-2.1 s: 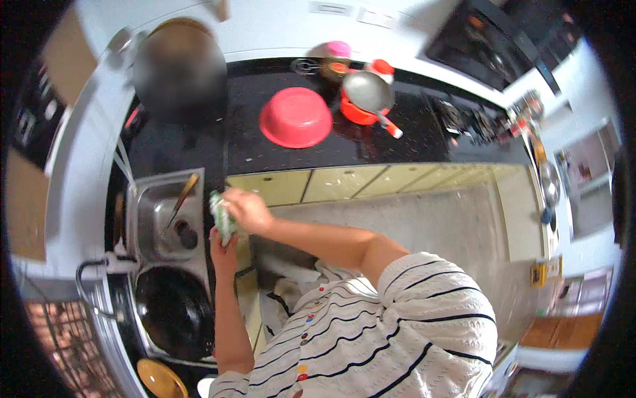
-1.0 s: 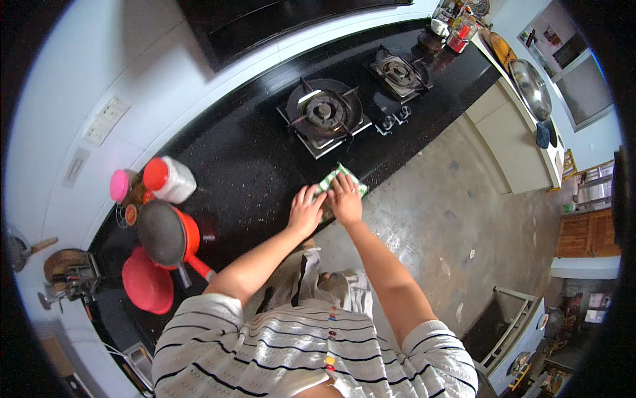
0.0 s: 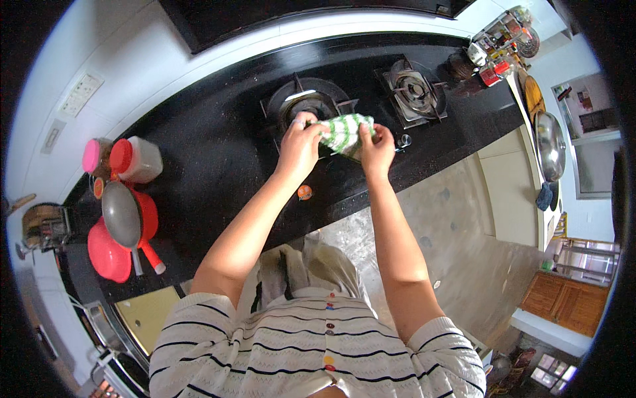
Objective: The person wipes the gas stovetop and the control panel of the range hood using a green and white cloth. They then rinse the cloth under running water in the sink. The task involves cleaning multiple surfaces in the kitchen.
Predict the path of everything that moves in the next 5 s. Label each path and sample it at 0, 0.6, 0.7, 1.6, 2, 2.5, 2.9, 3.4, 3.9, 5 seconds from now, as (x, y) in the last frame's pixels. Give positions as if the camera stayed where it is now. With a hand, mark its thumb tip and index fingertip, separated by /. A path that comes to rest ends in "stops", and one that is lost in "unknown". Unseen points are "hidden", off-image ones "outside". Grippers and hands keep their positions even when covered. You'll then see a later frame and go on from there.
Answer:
green and white striped cloth: (345, 134) (321, 149) (321, 149) (236, 185) (226, 208) (362, 113) (360, 90) (358, 74) (359, 69) (300, 189)
black round burner grate: (308, 107) (313, 114) (310, 113) (220, 163) (196, 174) stops
left hand: (319, 136)/(326, 131) (309, 155)/(303, 157) (312, 151)/(307, 157) (229, 190)/(222, 190) (219, 212)/(216, 219) (354, 103)/(338, 98) (357, 102)/(354, 90) (351, 87)/(355, 74) (352, 77)/(357, 67) (298, 211)/(293, 191)
right hand: (362, 126)/(372, 128) (338, 144)/(338, 149) (335, 144)/(338, 149) (246, 175)/(248, 171) (238, 198)/(247, 191) (373, 113)/(380, 109) (359, 125)/(356, 114) (350, 105)/(352, 89) (345, 96)/(353, 80) (320, 227)/(308, 209)

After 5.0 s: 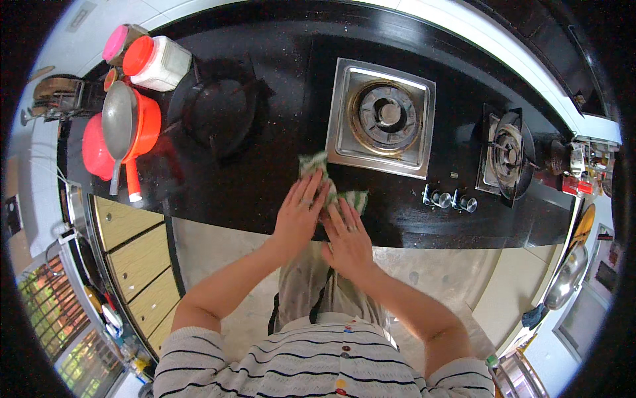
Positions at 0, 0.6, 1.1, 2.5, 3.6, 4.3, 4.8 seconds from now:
green and white striped cloth: (331, 187) (372, 73) (417, 125) (400, 156) (464, 218) (512, 250) (510, 188)
left hand: (314, 210)/(322, 186) (363, 77)/(368, 70) (415, 116)/(417, 116) (397, 188)/(409, 170) (450, 230)/(467, 217) (509, 248)/(512, 245) (499, 197)/(508, 192)
right hand: (327, 242)/(326, 214) (395, 81)/(390, 79) (417, 147)/(414, 142) (405, 198)/(410, 179) (468, 238)/(468, 226) (516, 257)/(517, 250) (505, 201)/(508, 196)

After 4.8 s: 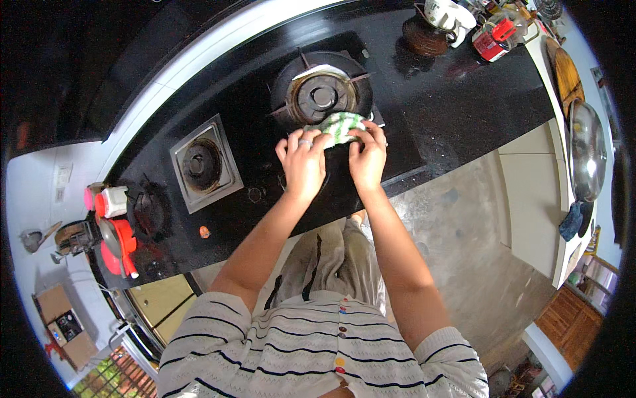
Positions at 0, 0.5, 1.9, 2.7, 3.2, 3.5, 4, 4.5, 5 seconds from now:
green and white striped cloth: (339, 127) (334, 131) (203, 180) (205, 202) (207, 201) (203, 166) (276, 126) (284, 68) (364, 64)
black round burner grate: (321, 95) (322, 94) (199, 151) (198, 160) stops
left hand: (320, 149)/(327, 137) (324, 139)/(322, 141) (194, 186)/(191, 189) (208, 203)/(208, 206) (211, 209)/(198, 206) (201, 186)/(195, 168) (285, 140)/(277, 120) (295, 81)/(289, 66) (360, 87)/(368, 68)
right hand: (357, 141)/(353, 133) (352, 126)/(366, 130) (209, 180)/(224, 173) (224, 199)/(222, 197) (218, 203)/(221, 200) (227, 166)/(232, 158) (283, 161)/(290, 136) (294, 81)/(299, 76) (367, 100)/(366, 82)

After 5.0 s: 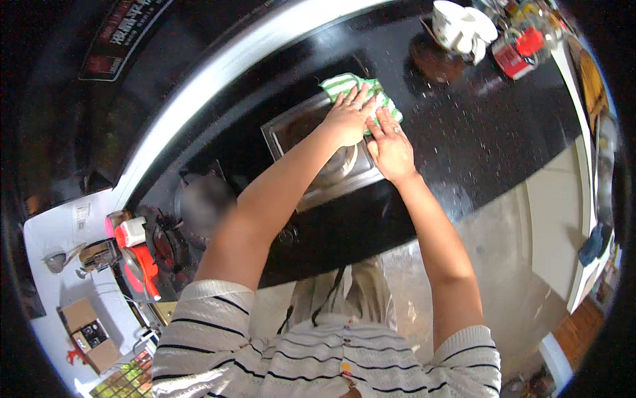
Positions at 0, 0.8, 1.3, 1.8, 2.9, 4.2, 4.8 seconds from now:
green and white striped cloth: (366, 97) (394, 182) (328, 225) (444, 193) (271, 144) (357, 188) (342, 88)
left hand: (364, 123)/(372, 98) (392, 208)/(402, 186) (332, 253)/(331, 231) (441, 200)/(442, 190) (279, 169)/(282, 150) (357, 185)/(353, 187) (323, 101)/(337, 93)
right hand: (370, 142)/(369, 119) (391, 237)/(396, 208) (343, 255)/(338, 245) (449, 205)/(451, 196) (289, 178)/(284, 159) (391, 183)/(373, 168) (361, 101)/(347, 94)

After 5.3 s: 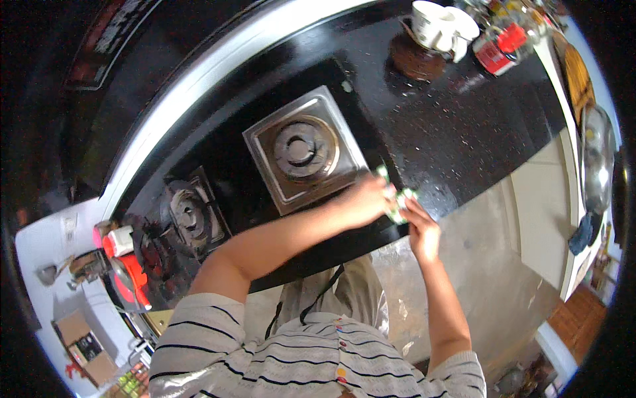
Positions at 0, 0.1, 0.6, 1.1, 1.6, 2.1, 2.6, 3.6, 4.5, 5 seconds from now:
green and white striped cloth: (396, 199) (401, 227) (215, 112) (244, 89) (334, 54) (395, 134) (482, 114) (399, 135) (175, 37) (98, 155)
left hand: (384, 206)/(388, 207) (385, 230)/(390, 232) (209, 136)/(212, 122) (240, 117)/(237, 96) (327, 71)/(331, 57) (381, 149)/(392, 140) (470, 134)/(479, 119) (385, 138)/(395, 130) (206, 56)/(173, 41) (114, 153)/(96, 155)
right hand: (414, 219)/(403, 209) (421, 236)/(411, 227) (229, 118)/(219, 112) (255, 102)/(251, 88) (342, 68)/(344, 56) (396, 181)/(400, 157) (480, 148)/(490, 127) (418, 149)/(414, 137) (228, 37)/(184, 31) (117, 146)/(96, 149)

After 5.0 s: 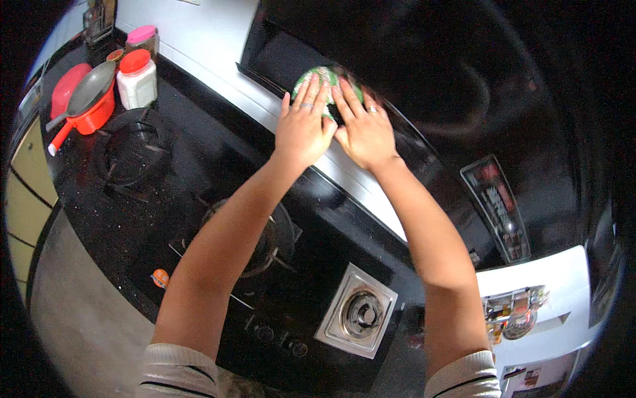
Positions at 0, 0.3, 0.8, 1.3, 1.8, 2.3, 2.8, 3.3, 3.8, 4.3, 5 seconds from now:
green and white striped cloth: (328, 88) (279, 49) (418, 169) (462, 208) (351, 105) (309, 47) (304, 48) (335, 51) (345, 64) (381, 103) (494, 231)
left hand: (328, 118)/(326, 84) (276, 69)/(275, 47) (419, 204)/(430, 173) (453, 223)/(461, 203) (331, 117)/(343, 101) (282, 47)/(283, 48) (311, 53)/(308, 46) (335, 71)/(341, 55) (336, 63)/(343, 53) (375, 91)/(384, 89) (491, 240)/(495, 240)
right hand: (339, 126)/(339, 89) (280, 77)/(284, 48) (415, 203)/(429, 181) (448, 228)/(461, 210) (354, 139)/(346, 114) (316, 74)/(308, 53) (323, 62)/(323, 54) (359, 84)/(363, 79) (349, 78)/(349, 76) (391, 111)/(393, 105) (492, 242)/(493, 241)

